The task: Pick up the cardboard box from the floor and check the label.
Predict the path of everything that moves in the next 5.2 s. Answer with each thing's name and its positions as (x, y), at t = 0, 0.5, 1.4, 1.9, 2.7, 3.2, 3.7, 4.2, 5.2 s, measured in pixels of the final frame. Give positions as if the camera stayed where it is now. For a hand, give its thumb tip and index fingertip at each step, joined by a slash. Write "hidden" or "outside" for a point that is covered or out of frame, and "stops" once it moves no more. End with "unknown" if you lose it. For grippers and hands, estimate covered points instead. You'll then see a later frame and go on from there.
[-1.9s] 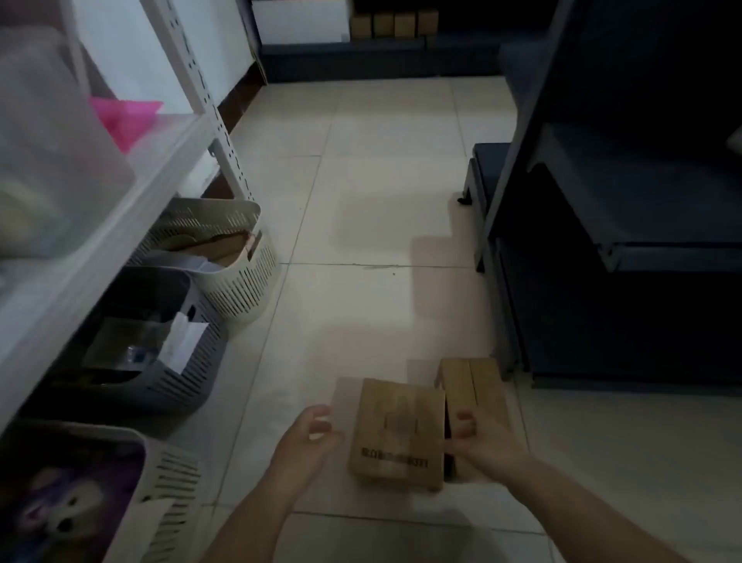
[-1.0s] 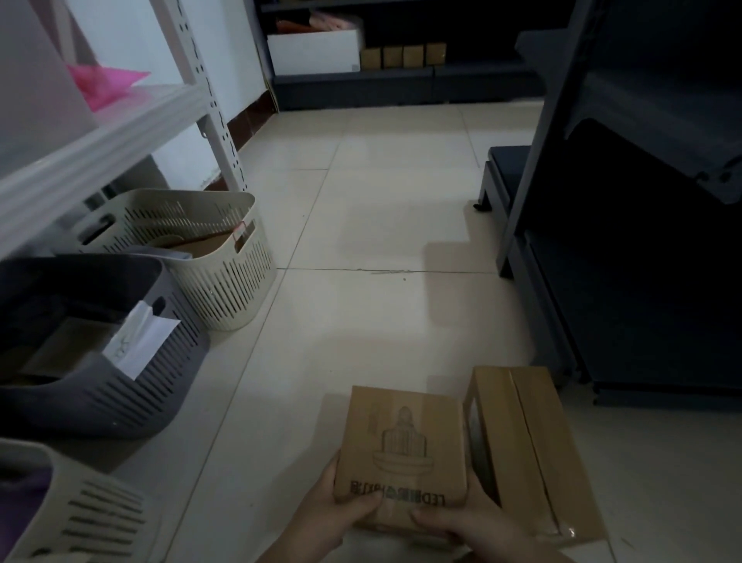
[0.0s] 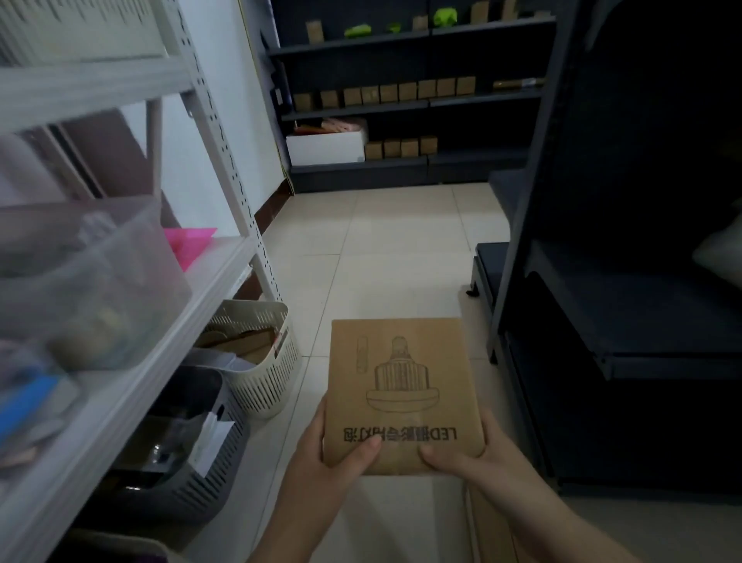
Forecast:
LED bulb cardboard box with shipping label: (402, 395) (363, 53) hidden hidden hidden hidden hidden hidden hidden
left hand: (379, 437)/(360, 397) (244, 44)/(221, 43) unknown
right hand: (422, 458)/(437, 397) outside/(538, 51) unknown

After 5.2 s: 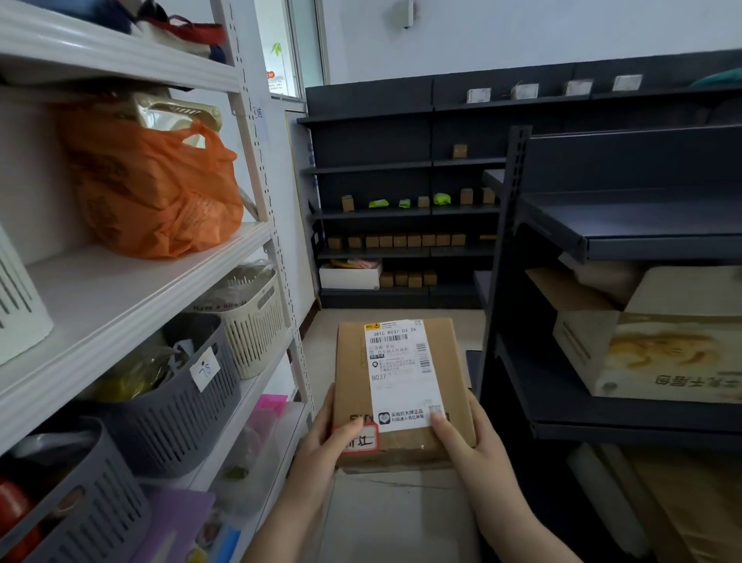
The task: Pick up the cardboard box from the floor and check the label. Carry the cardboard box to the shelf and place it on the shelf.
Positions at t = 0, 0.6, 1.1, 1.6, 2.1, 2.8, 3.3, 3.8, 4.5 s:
LED bulb cardboard box with shipping label: (401, 392) (406, 382) (408, 397) (414, 392) (416, 393) (422, 398) (448, 397) (623, 419) outside
left hand: (363, 423)/(353, 386) (369, 414)/(357, 379) (386, 432)/(364, 385) (397, 431)/(364, 384) (394, 430)/(370, 384) (401, 441)/(374, 386) (425, 433)/(392, 378) (578, 457)/(540, 374) outside
right hand: (429, 414)/(439, 382) (431, 409)/(448, 370) (437, 414)/(452, 381) (444, 415)/(459, 380) (445, 412)/(462, 378) (449, 430)/(465, 390) (477, 430)/(495, 393) (670, 468)/(716, 436) outside

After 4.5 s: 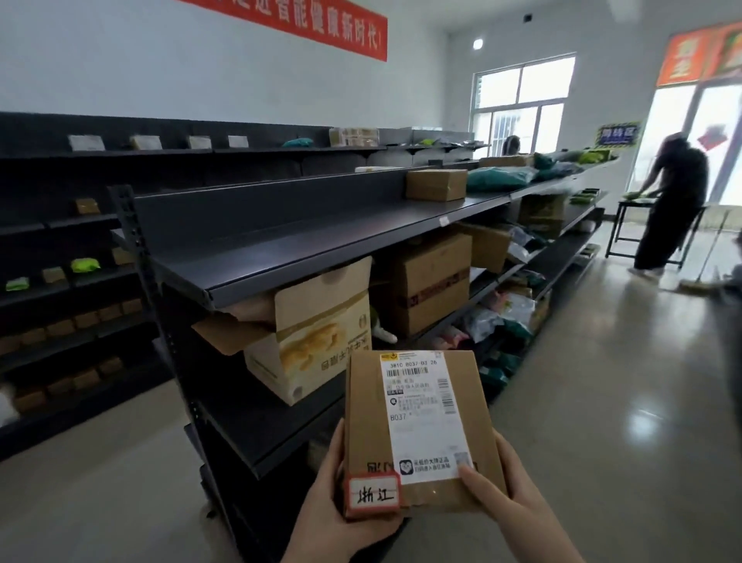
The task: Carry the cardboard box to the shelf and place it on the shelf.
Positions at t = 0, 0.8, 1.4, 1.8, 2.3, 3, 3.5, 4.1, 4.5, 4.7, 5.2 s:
LED bulb cardboard box with shipping label: (421, 430) (557, 338) (612, 278) (618, 256) (665, 231) (683, 210) (693, 203) (721, 193) (719, 186) (720, 182) (729, 180)
left hand: (405, 541)/(361, 418) (543, 371)/(508, 313) (585, 310)/(576, 271) (590, 283)/(590, 253) (641, 253)/(636, 229) (664, 224)/(660, 206) (676, 214)/(674, 199) (707, 205)/(702, 191) (705, 197)/(701, 185) (706, 193)/(703, 182) (715, 189)/(714, 180)
right hand: (452, 465)/(466, 421) (583, 356)/(593, 339) (626, 290)/(651, 285) (628, 267)/(658, 265) (671, 238)/(692, 235) (692, 218)/(707, 216) (702, 212)/(715, 209) (728, 196)/(741, 199) (725, 192)/(738, 190) (727, 191)/(738, 186) (734, 185)/outside

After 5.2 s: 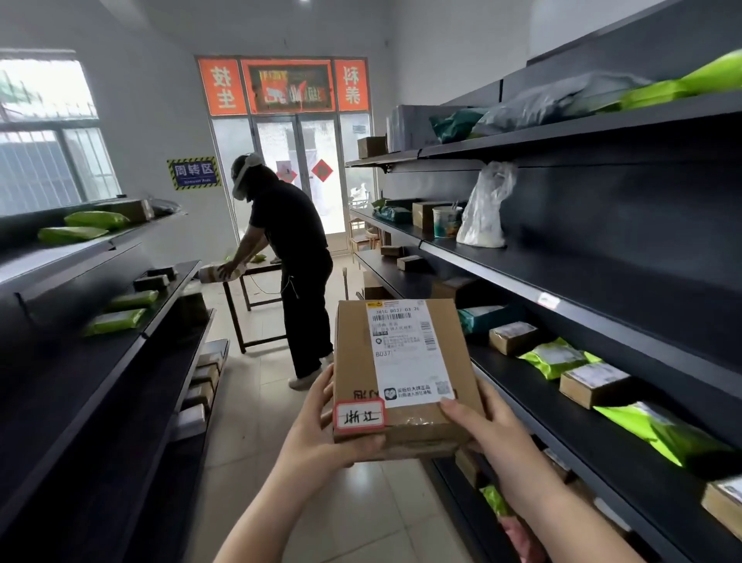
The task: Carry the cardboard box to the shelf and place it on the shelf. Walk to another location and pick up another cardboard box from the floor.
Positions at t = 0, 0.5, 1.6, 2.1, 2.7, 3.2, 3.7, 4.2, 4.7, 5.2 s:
LED bulb cardboard box with shipping label: (405, 376) (398, 287) (520, 224) (558, 234) (585, 234) (563, 227) (563, 227) hidden hidden hidden
left hand: (382, 453)/(342, 358) (384, 329)/(364, 284) (523, 234)/(527, 219) (563, 229)/(565, 227) (584, 244)/(590, 236) (556, 231)/(555, 215) (582, 301)/(592, 289) (634, 484)/(661, 472) unknown
right hand: (437, 398)/(452, 360) (418, 302)/(433, 283) (538, 244)/(563, 229) (579, 249)/(610, 239) (602, 255)/(644, 244) (604, 254)/(660, 241) (609, 330)/(637, 320) outside unknown

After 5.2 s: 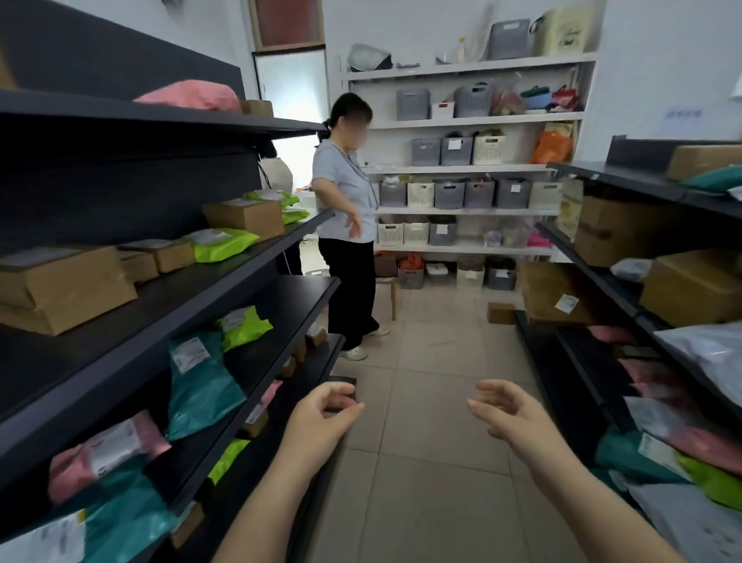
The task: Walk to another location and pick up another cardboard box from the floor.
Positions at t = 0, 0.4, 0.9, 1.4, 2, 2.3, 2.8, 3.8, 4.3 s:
left hand: (361, 405)/(360, 392) (384, 302)/(386, 295) (420, 261)/(420, 257) (432, 238)/(432, 233) (441, 218)/(441, 214) (452, 205)/(451, 203) (463, 202)/(463, 199) (499, 203)/(502, 203) (507, 221)/(511, 222)
right hand: (466, 403)/(472, 387) (456, 308)/(461, 302) (470, 264)/(473, 261) (470, 238)/(472, 236) (472, 219)/(475, 219) (478, 209)/(482, 209) (481, 207)/(489, 208) (510, 210)/(519, 212) (509, 227)/(517, 231)

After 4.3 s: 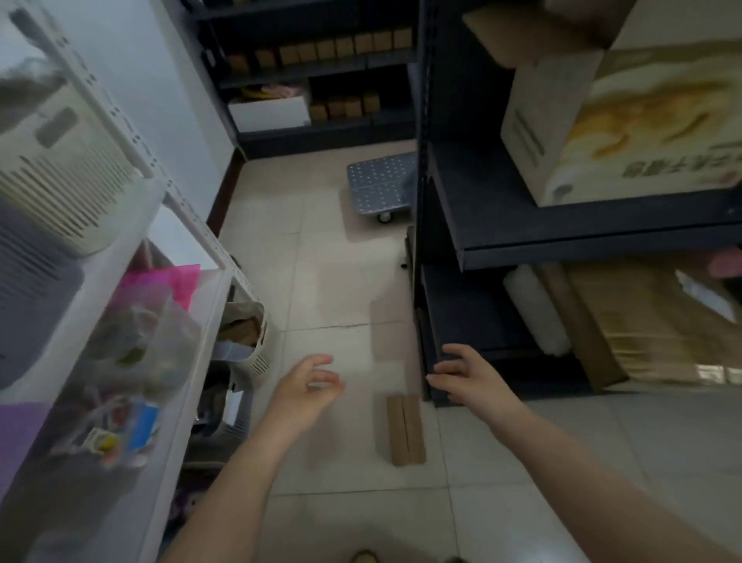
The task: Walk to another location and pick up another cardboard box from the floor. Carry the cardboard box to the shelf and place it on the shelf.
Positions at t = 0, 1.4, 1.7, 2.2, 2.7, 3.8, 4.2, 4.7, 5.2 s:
plain narrow taped cardboard box: (406, 428) (401, 428) (382, 407) (346, 375) (275, 244) (251, 197) (290, 186) (272, 208) (315, 253)
left hand: (342, 379)/(337, 357) (401, 435)/(390, 417) (386, 408)/(365, 396) (340, 378)/(315, 364) (184, 235)/(171, 227) (85, 215)/(169, 210) (160, 210)/(156, 152) (35, 141)/(221, 179) (93, 193)/(254, 211)
right hand: (423, 376)/(436, 346) (393, 437)/(405, 417) (393, 404)/(396, 391) (356, 382)/(367, 352) (253, 244)/(357, 196) (324, 154)/(288, 201) (315, 176)/(331, 197) (317, 303)/(328, 208) (247, 244)/(303, 102)

